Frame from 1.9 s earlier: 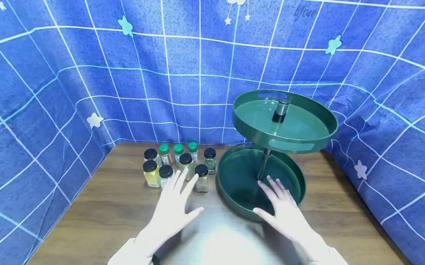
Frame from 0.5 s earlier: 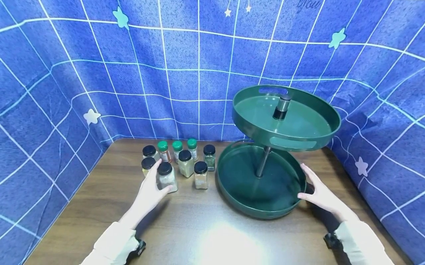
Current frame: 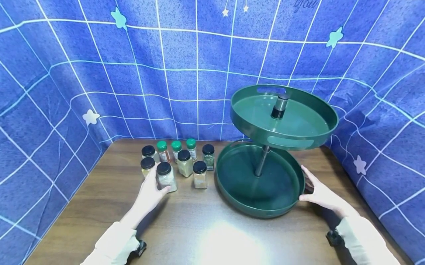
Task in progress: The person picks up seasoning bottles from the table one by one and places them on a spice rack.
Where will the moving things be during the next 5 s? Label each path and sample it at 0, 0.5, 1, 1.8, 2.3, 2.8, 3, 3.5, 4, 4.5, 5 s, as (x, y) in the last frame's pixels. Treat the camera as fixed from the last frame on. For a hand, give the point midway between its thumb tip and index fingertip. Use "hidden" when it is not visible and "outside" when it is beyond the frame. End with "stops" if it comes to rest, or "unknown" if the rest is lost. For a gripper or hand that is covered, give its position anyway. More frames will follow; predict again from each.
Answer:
black-lidded jar of white seasoning: (166, 177) (167, 178) (167, 178) (170, 180) (176, 181) (188, 178) (195, 173) (212, 164) (225, 153) (231, 150) (235, 149)
left hand: (160, 175) (161, 175) (162, 176) (166, 177) (172, 179) (184, 174) (192, 170) (210, 161) (222, 150) (228, 146) (230, 146)

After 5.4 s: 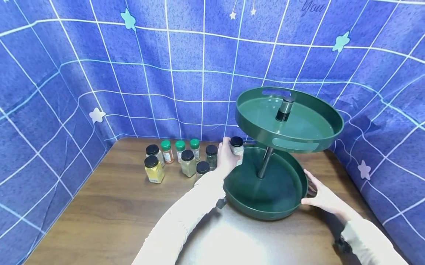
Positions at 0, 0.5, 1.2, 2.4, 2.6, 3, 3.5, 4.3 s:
left hand: (231, 148) (231, 149) (231, 148) (218, 136) (212, 139) (201, 153) (196, 167) (200, 171)

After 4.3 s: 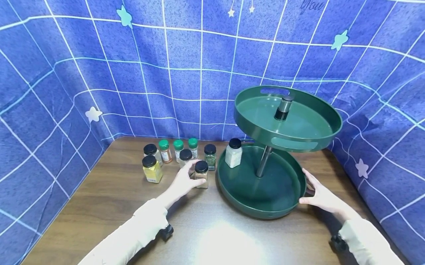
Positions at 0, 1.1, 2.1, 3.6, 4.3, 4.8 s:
black-lidded jar of tan seasoning: (202, 174) (202, 174) (203, 166) (225, 153) (227, 161) (227, 163)
left hand: (199, 170) (200, 170) (202, 162) (224, 149) (226, 157) (225, 159)

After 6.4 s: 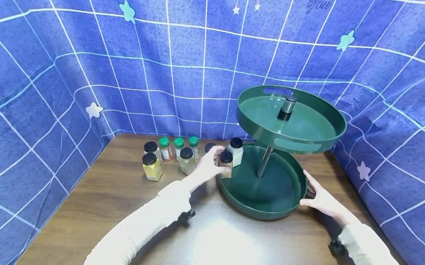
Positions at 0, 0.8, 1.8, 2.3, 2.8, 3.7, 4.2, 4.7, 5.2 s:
black-lidded jar of green herbs: (209, 149) (209, 149) (211, 155) (210, 155) (211, 155) (210, 152) (210, 148) (212, 142) (213, 138)
left hand: (223, 159) (209, 150) (207, 150) (208, 152) (208, 151) (208, 148) (207, 142) (209, 137) (212, 132)

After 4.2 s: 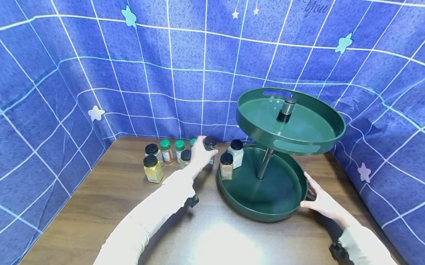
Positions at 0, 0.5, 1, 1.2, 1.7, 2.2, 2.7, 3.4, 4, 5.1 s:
black-lidded jar of green herbs: (210, 149) (212, 144) (213, 139) (216, 140) (225, 146) (232, 155) (236, 166) (235, 178) (233, 179) (231, 180)
left hand: (208, 144) (210, 139) (212, 134) (216, 135) (225, 140) (232, 150) (236, 162) (233, 173) (231, 176) (225, 177)

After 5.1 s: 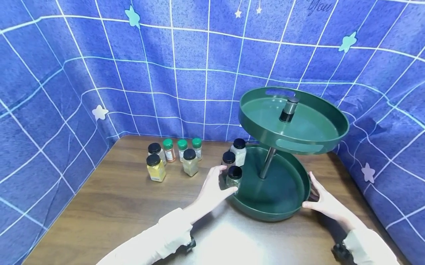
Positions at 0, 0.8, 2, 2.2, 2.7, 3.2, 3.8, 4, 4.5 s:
left hand: (227, 177) (224, 191) (224, 191) (224, 189) (223, 187) (225, 193) stops

